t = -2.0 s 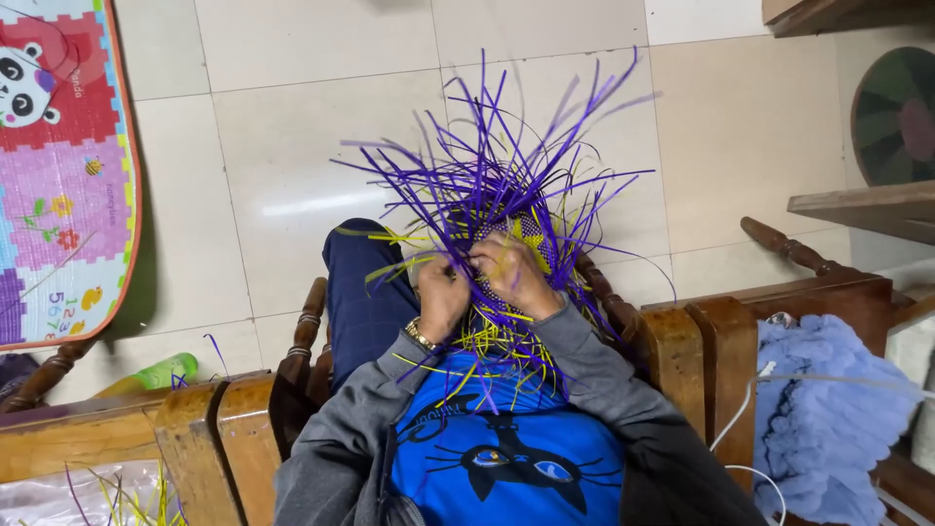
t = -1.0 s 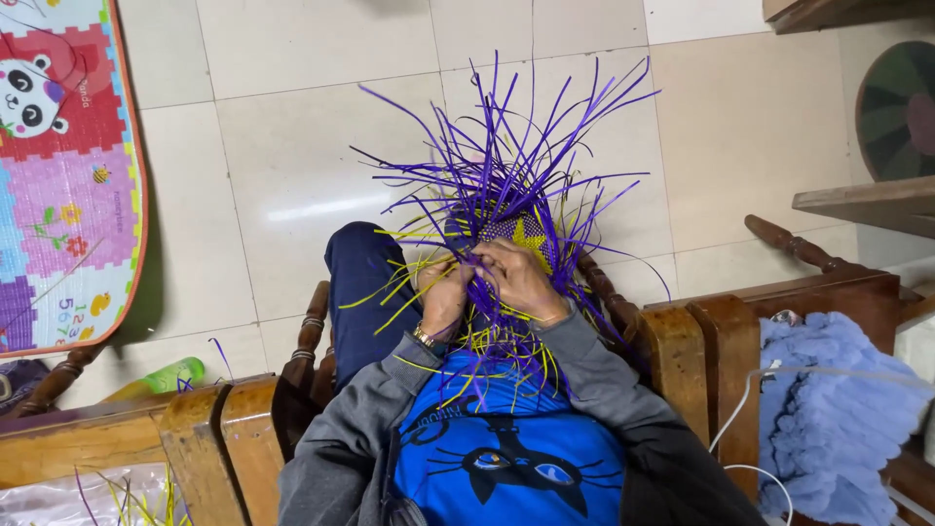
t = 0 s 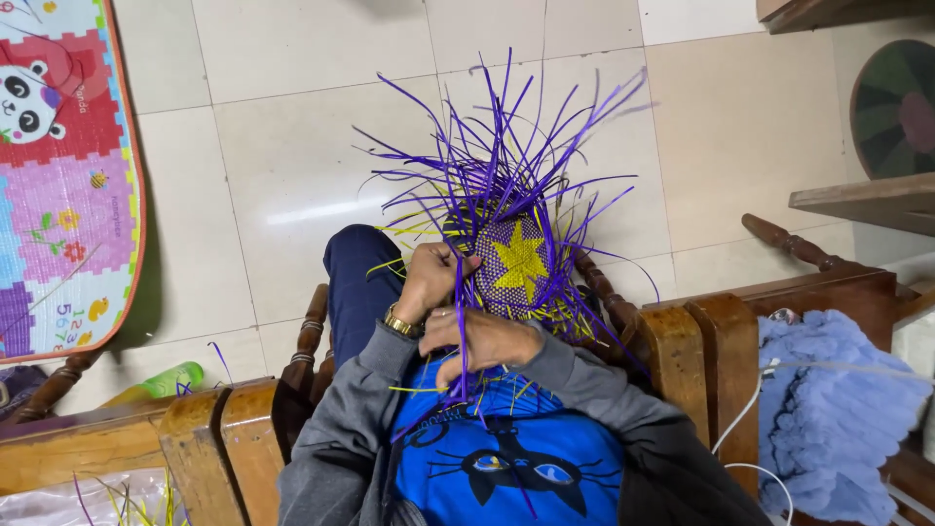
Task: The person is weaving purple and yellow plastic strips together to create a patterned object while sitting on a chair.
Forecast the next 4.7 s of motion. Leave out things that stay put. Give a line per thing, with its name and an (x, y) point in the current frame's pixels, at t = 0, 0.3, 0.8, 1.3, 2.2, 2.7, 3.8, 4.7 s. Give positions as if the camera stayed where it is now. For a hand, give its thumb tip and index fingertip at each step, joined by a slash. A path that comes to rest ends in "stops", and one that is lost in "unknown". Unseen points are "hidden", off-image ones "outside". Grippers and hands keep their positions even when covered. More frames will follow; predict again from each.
left hand: (475, 260)/(463, 274) (452, 263)/(461, 273) (453, 264)/(457, 273) (452, 262)/(456, 270) (462, 269)/(468, 265) (475, 264)/(471, 271) (469, 261)/(473, 270) (467, 259)/(472, 265)
right hand: (436, 391)/(420, 359) (480, 258)/(475, 247) (453, 247)/(469, 249) (459, 248)/(458, 248) (471, 256)/(478, 261) (475, 259)/(467, 265) (481, 268)/(474, 276) (509, 306)/(480, 293)

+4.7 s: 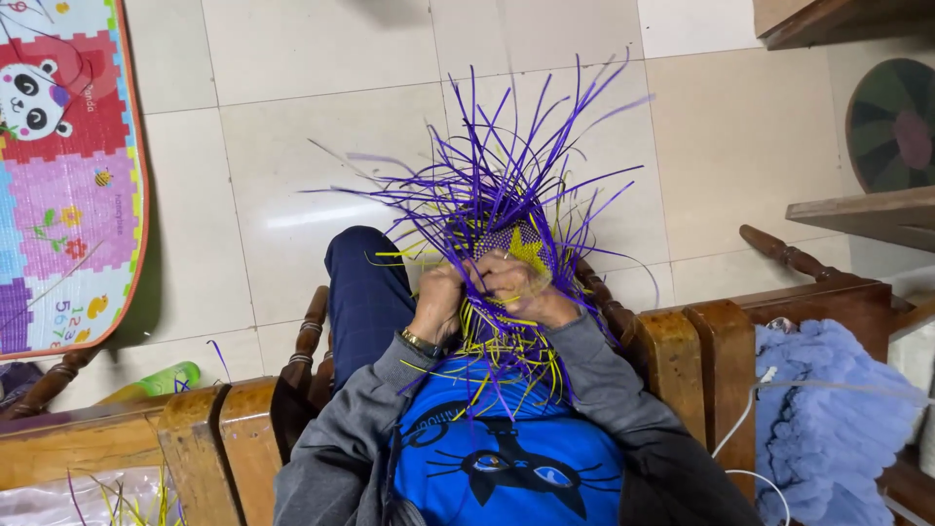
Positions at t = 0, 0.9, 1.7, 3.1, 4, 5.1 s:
left hand: (469, 263)/(474, 270) (462, 257)/(457, 269) (452, 270)/(454, 281) (462, 272)/(473, 275) stops
right hand: (510, 307)/(482, 295) (450, 300)/(453, 299) (455, 268)/(460, 265) (480, 279)/(477, 280) (491, 262)/(484, 271) (469, 266)/(460, 266)

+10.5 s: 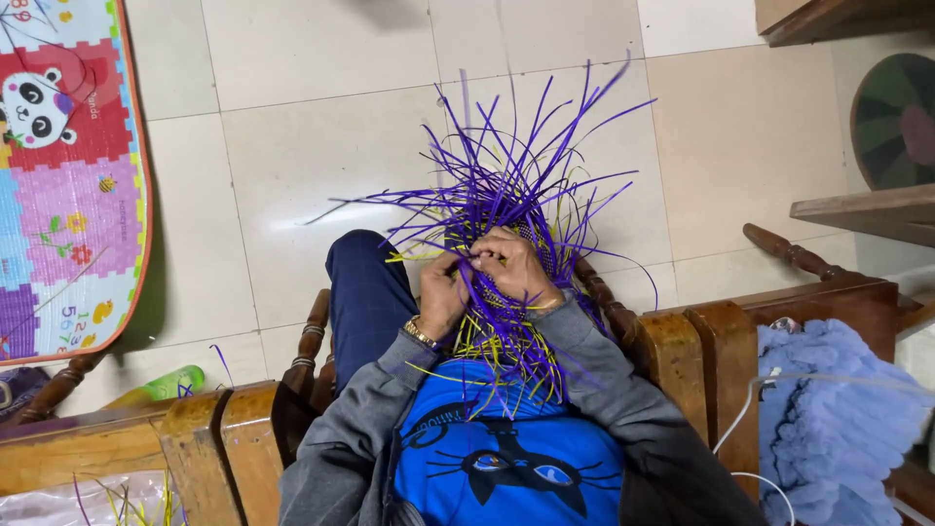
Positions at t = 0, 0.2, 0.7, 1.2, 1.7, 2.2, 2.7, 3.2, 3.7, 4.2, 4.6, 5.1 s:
right hand: (474, 258)/(470, 252) (474, 274)/(469, 274) (488, 349)/(480, 363) (480, 261)/(464, 254) (438, 316)/(439, 319) (483, 263)/(468, 254) (467, 269)/(460, 271) (458, 263)/(459, 262) (475, 244)/(474, 246) (472, 247)/(469, 250) (473, 248)/(470, 243) (480, 246)/(477, 257)

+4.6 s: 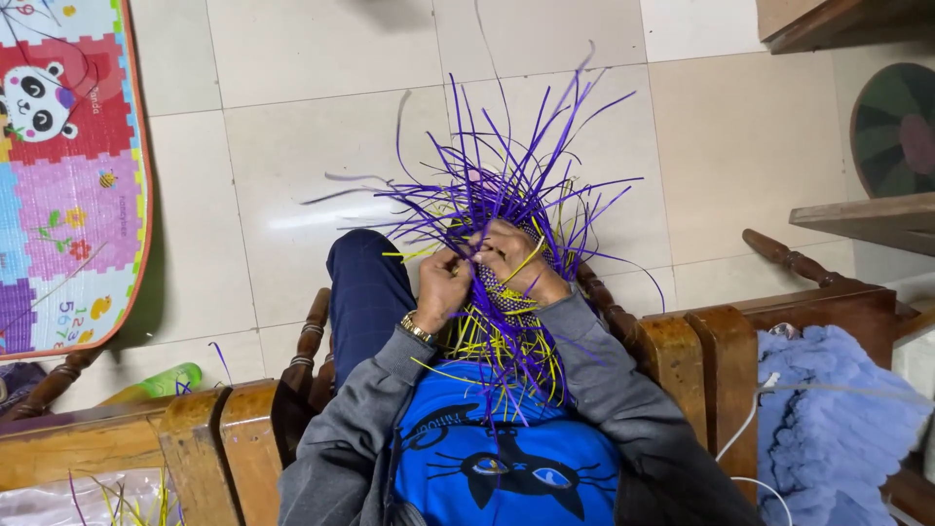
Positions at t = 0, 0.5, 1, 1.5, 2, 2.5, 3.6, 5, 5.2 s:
left hand: (461, 262)/(471, 258) (478, 267)/(474, 270) (473, 258)/(472, 266) (473, 259)/(468, 271) (477, 253)/(473, 257) (459, 248)/(466, 256) (436, 276)/(428, 269) (493, 267)/(481, 263) (493, 267)/(480, 263)
right hand: (475, 251)/(472, 246) (483, 249)/(479, 260) (481, 253)/(473, 250) (479, 280)/(464, 282) (503, 353)/(497, 336) (499, 344)/(489, 326) (493, 336)/(487, 321) (515, 251)/(518, 240) (514, 255)/(515, 242)

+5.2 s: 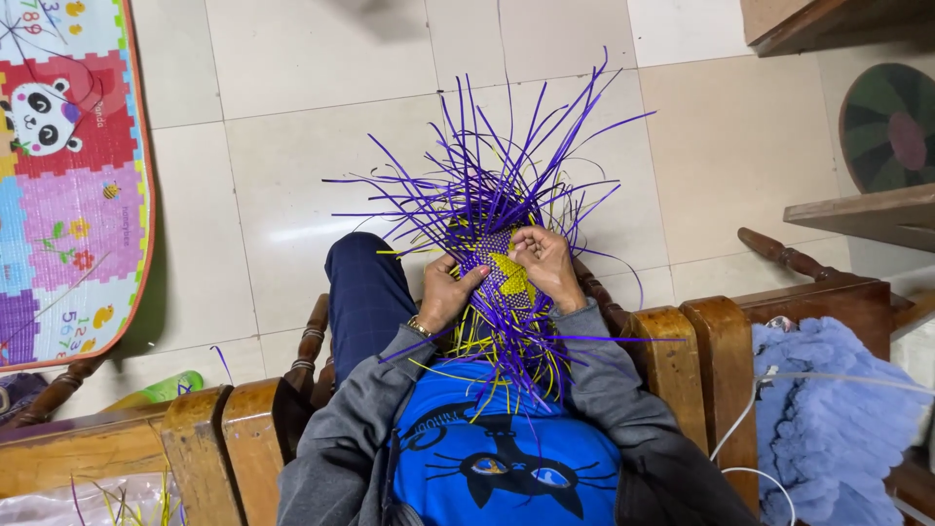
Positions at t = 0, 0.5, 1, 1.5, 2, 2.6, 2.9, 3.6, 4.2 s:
left hand: (490, 263)/(477, 260) (488, 262)/(475, 259) (487, 263)/(476, 258) (488, 261)/(477, 258) (487, 262)/(475, 259) (490, 269)/(474, 262) (491, 270)/(474, 258) (489, 271)/(473, 262) (472, 251)/(467, 248)
right hand: (510, 252)/(511, 239) (507, 253)/(507, 243) (498, 252)/(499, 246) (496, 250)/(499, 247) (486, 248)/(488, 247) (484, 251)/(490, 248) (481, 253)/(490, 248) (479, 253)/(490, 249) (479, 253)/(472, 247)

